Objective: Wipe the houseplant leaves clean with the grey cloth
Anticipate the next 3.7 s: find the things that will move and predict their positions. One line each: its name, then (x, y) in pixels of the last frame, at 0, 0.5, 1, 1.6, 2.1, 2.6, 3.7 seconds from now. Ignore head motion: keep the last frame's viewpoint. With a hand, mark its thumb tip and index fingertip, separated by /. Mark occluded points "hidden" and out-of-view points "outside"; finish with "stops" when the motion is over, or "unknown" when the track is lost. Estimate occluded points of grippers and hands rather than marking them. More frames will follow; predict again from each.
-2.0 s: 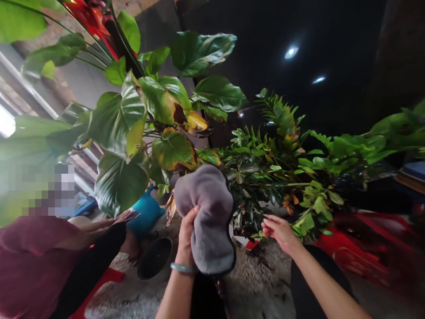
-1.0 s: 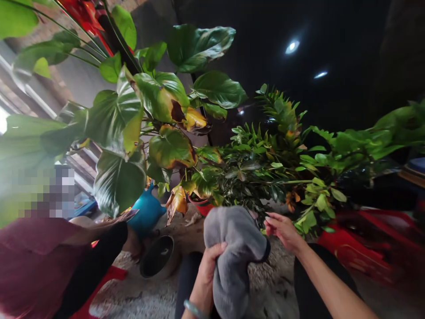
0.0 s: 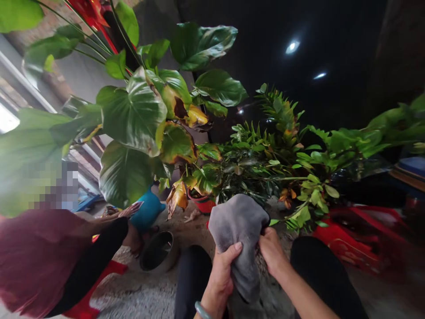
grey cloth: (242, 239) (220, 237) (219, 208) (220, 189) (250, 186) (266, 198) (231, 194)
left hand: (240, 242)/(233, 232) (221, 241)/(215, 225) (219, 204)/(215, 201) (216, 191)/(214, 188) (245, 183)/(244, 180) (264, 191)/(261, 186) (223, 196)/(222, 193)
right hand: (243, 231)/(247, 235) (252, 222)/(258, 226) (259, 201)/(259, 198) (258, 201)/(258, 197) (259, 211)/(262, 208) (263, 212)/(268, 212) (260, 214)/(263, 211)

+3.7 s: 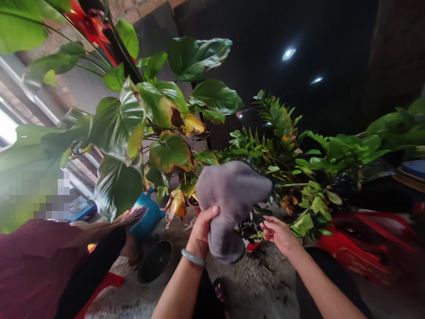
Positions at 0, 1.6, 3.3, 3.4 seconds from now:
grey cloth: (229, 203) (220, 230) (260, 235) (248, 191)
left hand: (221, 205)/(221, 202) (214, 225)/(214, 231) (252, 230)/(256, 221) (241, 194)/(242, 189)

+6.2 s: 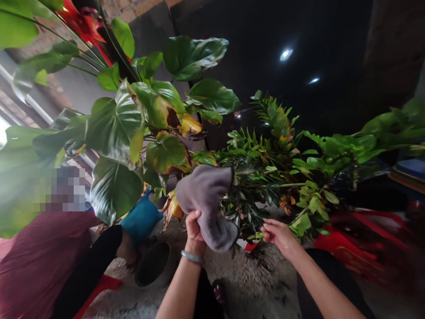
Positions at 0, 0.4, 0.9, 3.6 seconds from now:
grey cloth: (207, 202) (216, 217) (227, 236) (225, 197)
right hand: (259, 226)/(262, 221) (258, 225)/(261, 222) (259, 223)/(264, 225) (257, 208)/(259, 205)

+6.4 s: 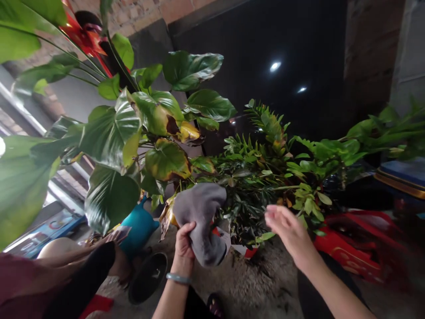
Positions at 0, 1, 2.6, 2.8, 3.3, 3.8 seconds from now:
grey cloth: (201, 219) (254, 222) (209, 227) (203, 213) (197, 201) (205, 216)
left hand: (197, 223)/(197, 216) (247, 219)/(251, 209) (203, 233)/(203, 228) (203, 219)/(197, 213) (194, 202)/(192, 200) (202, 216)/(200, 219)
right hand: (267, 217)/(267, 209) (259, 222)/(260, 220) (258, 227)/(260, 221) stops

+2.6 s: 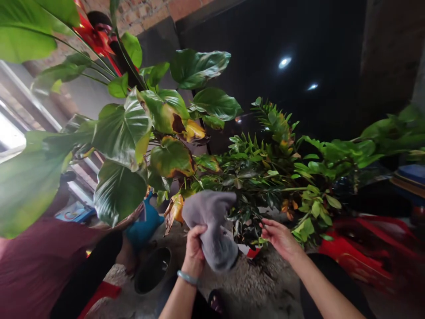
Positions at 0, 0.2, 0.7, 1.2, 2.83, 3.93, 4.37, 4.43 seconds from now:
grey cloth: (212, 224) (207, 210) (201, 198) (209, 213) (265, 223) (249, 228) (249, 245) (242, 235)
left hand: (207, 230)/(206, 225) (207, 216)/(201, 210) (198, 199)/(196, 197) (206, 214)/(203, 216) (266, 221)/(261, 210) (243, 233)/(242, 220) (245, 244)/(243, 233) (237, 239)/(235, 229)

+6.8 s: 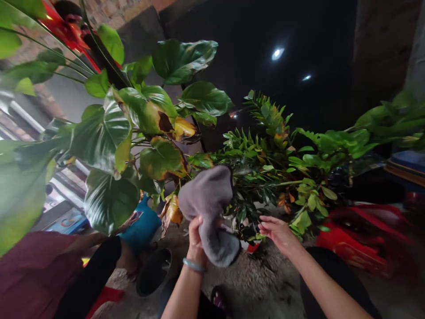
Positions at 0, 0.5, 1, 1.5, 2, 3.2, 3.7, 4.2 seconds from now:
grey cloth: hidden (263, 214) (256, 224) (249, 238) (251, 236) (227, 250) (227, 248) (220, 223)

